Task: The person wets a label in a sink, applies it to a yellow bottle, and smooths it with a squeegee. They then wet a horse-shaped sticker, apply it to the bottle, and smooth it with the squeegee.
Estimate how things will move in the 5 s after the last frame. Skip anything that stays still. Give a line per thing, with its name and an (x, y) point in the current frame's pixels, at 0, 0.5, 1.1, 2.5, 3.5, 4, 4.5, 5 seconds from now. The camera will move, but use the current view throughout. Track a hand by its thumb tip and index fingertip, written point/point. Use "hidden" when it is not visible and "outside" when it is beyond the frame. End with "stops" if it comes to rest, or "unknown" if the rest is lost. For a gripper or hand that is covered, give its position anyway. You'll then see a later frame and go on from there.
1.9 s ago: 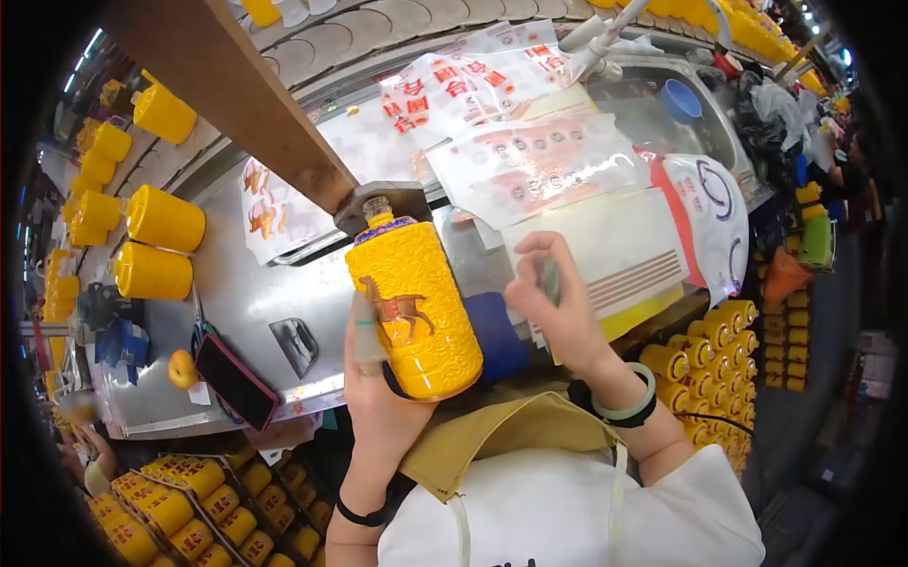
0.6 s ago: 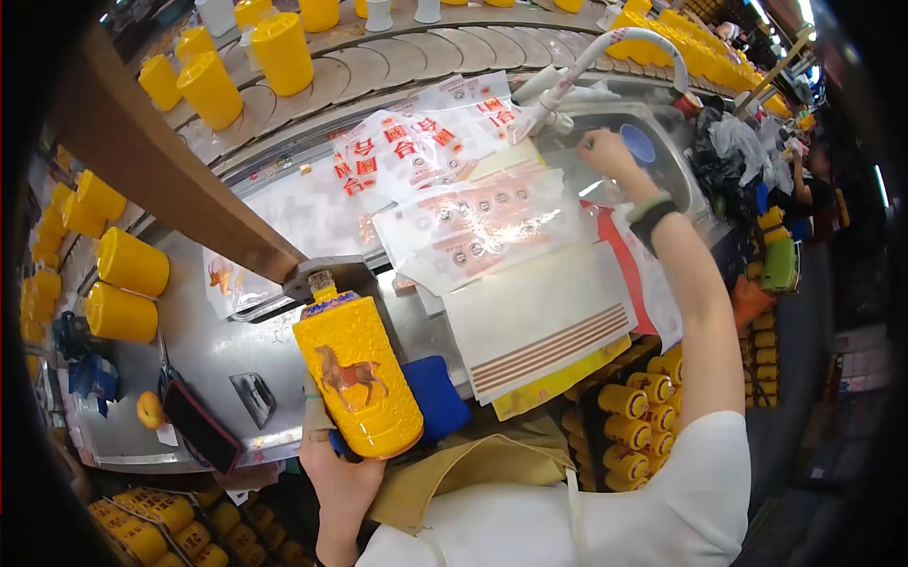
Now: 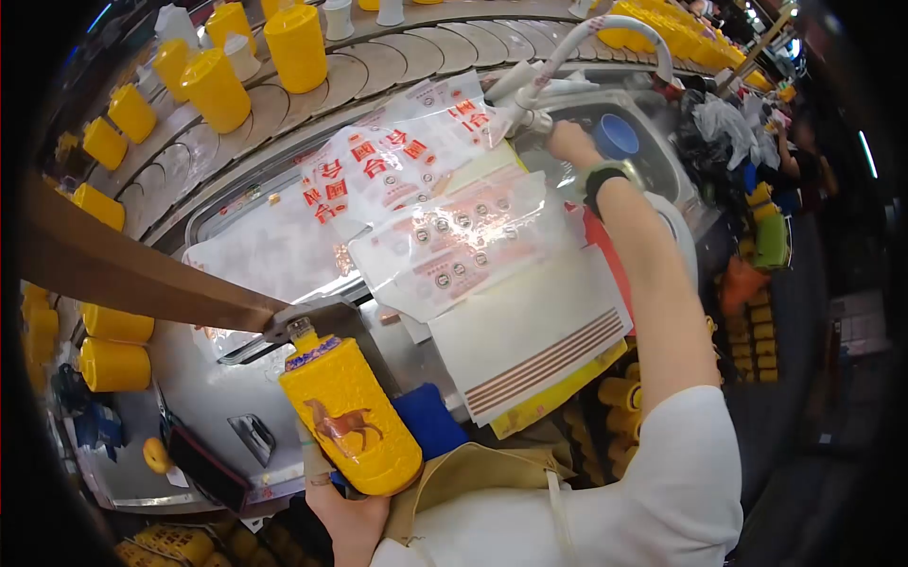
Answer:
yellow bottle with horse picture: (349, 411) (349, 416) (323, 445) stops
green-edged squeegee: hidden (566, 255) (426, 443) (422, 497) (419, 497) (427, 486) (426, 506) (424, 448)
small clear text label: hidden hidden (362, 443) (354, 472) (356, 471) (358, 478) (380, 499) (362, 467)
left hand: (396, 460)/(314, 413) (405, 481)/(311, 420) (365, 472)/(310, 426) (360, 485)/(285, 455) (362, 482)/(287, 449) (365, 485)/(297, 446) (376, 499)/(313, 459) (367, 474)/(314, 451)
right hand: (553, 142)/(557, 137) (510, 243)/(513, 239) (368, 446)/(365, 442) (388, 470)/(364, 469) (389, 466)/(367, 467) (390, 463)/(371, 461) (397, 484)/(386, 482) (381, 460)/(376, 423)

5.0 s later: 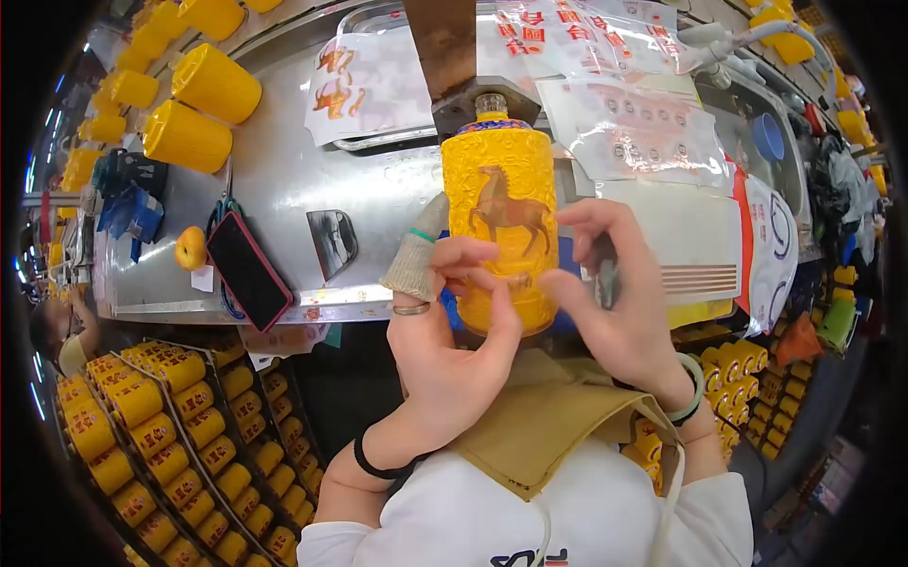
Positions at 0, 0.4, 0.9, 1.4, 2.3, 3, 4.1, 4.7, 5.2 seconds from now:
green-edged squeegee: (606, 278) (589, 278) (591, 280) (592, 278) (595, 264) (594, 264) (595, 299) (606, 318) (600, 339)
small clear text label: (515, 281) (518, 278) (518, 278) (518, 276) (518, 267) (516, 266) (510, 267) (520, 301) (513, 315)
left hand: (506, 297)/(468, 233) (502, 293)/(481, 242) (492, 287)/(484, 213) (484, 279)/(475, 193) (498, 273)/(444, 188) (493, 265)/(449, 186) (497, 291)/(463, 235) (508, 322)/(479, 236) (500, 323)/(481, 261)
right hand: (539, 282)/(562, 228) (522, 295)/(557, 195) (521, 295)/(559, 193) (521, 294)/(563, 191) (527, 272)/(554, 188) (527, 269)/(553, 189) (533, 270)/(532, 258) (532, 306)/(530, 290) (536, 315)/(526, 305)

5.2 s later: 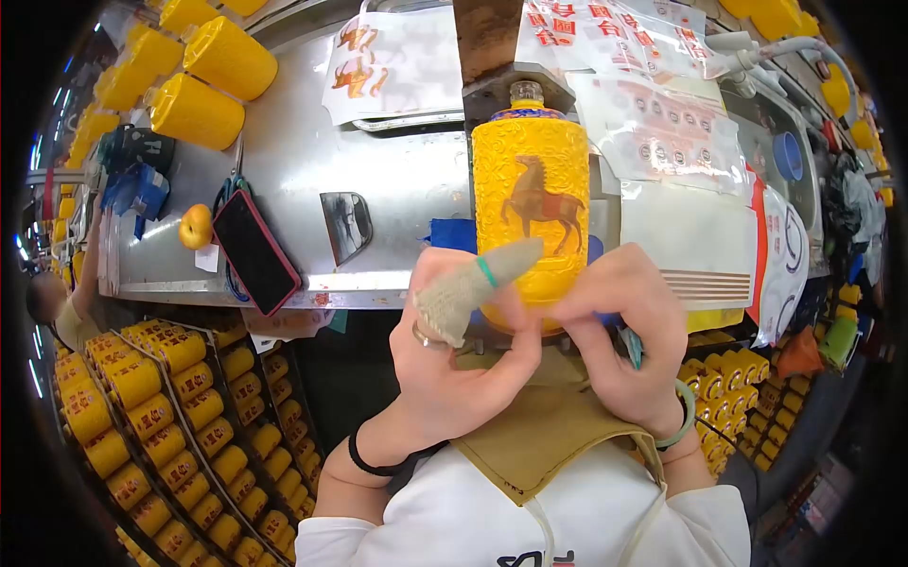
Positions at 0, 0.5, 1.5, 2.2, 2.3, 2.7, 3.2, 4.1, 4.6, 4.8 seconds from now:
green-edged squeegee: (630, 344) (631, 352) (634, 354) (632, 354) (633, 354) (630, 354) (784, 337) hidden hidden hidden
left hand: (527, 321)/(516, 257) (521, 323)/(516, 306) (516, 326)/(518, 292) (520, 323)/(516, 308) (521, 321)/(517, 308) (525, 323)/(521, 319) (469, 291)/(412, 225) (446, 246)/(407, 196) (411, 242)/(366, 189) (399, 236)/(357, 184)
right hand: (564, 315)/(558, 306) (561, 321)/(557, 314) (560, 323)/(561, 320) (562, 322)/(560, 320) (562, 322)/(561, 320) (562, 322)/(560, 322) (769, 308)/(767, 303) (799, 358)/(803, 361) (745, 153)/(746, 141) (739, 147)/(740, 139)

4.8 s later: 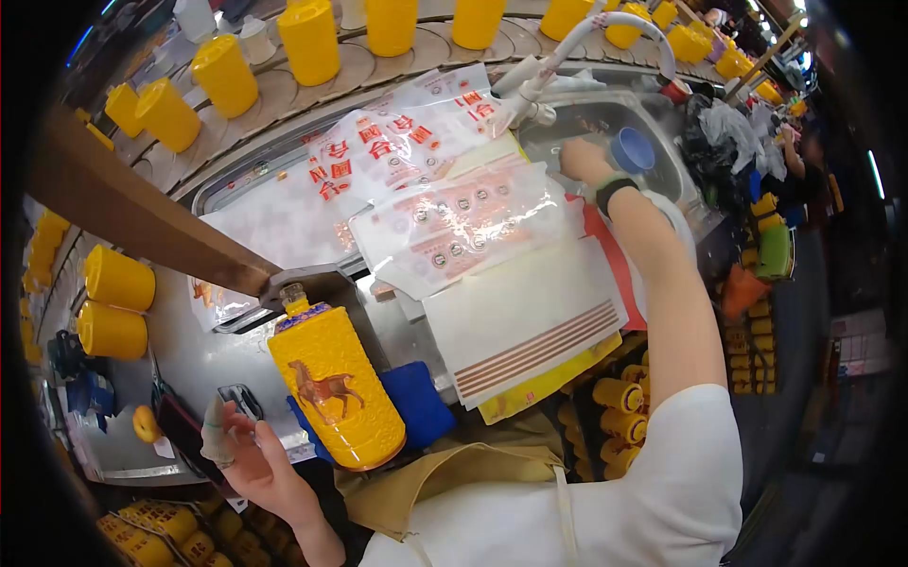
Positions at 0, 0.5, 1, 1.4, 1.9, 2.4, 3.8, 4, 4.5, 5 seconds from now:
green-edged squeegee: hidden (528, 238) (463, 334) (408, 410) hidden hidden (328, 435) (315, 407) (388, 441) (360, 465)
left hand: (256, 427)/(217, 404) (340, 434)/(265, 376) (354, 437)/(274, 375) (342, 436)/(290, 373) (341, 435)/(288, 374) (342, 435)/(291, 375) (363, 435)/(287, 375) (364, 436)/(287, 375) (390, 447)/(280, 387) (384, 446)/(282, 390)
right hand: (566, 172)/(566, 163) (513, 241)/(510, 234) (354, 415)/(330, 409) (367, 427)/(385, 408) unknown

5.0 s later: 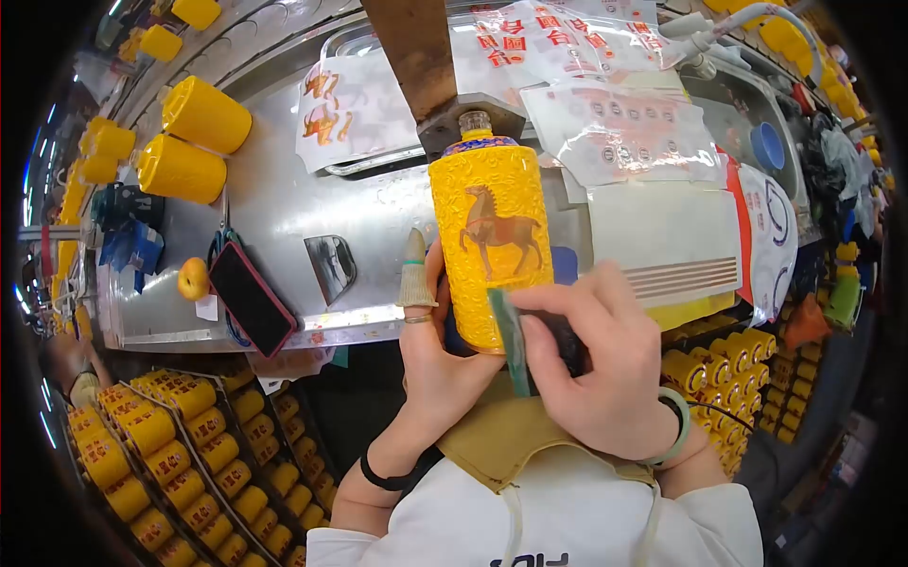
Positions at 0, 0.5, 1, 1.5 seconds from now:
green-edged squeegee: (525, 342) (617, 302) (604, 308) (557, 279)
left hand: (522, 333)/(422, 235) (488, 333)/(507, 304) (491, 325)/(511, 289) (493, 346)/(418, 227)
right hand: (536, 324)/(530, 301) (643, 280)/(641, 258) (625, 286)/(620, 267) (583, 250)/(578, 228)

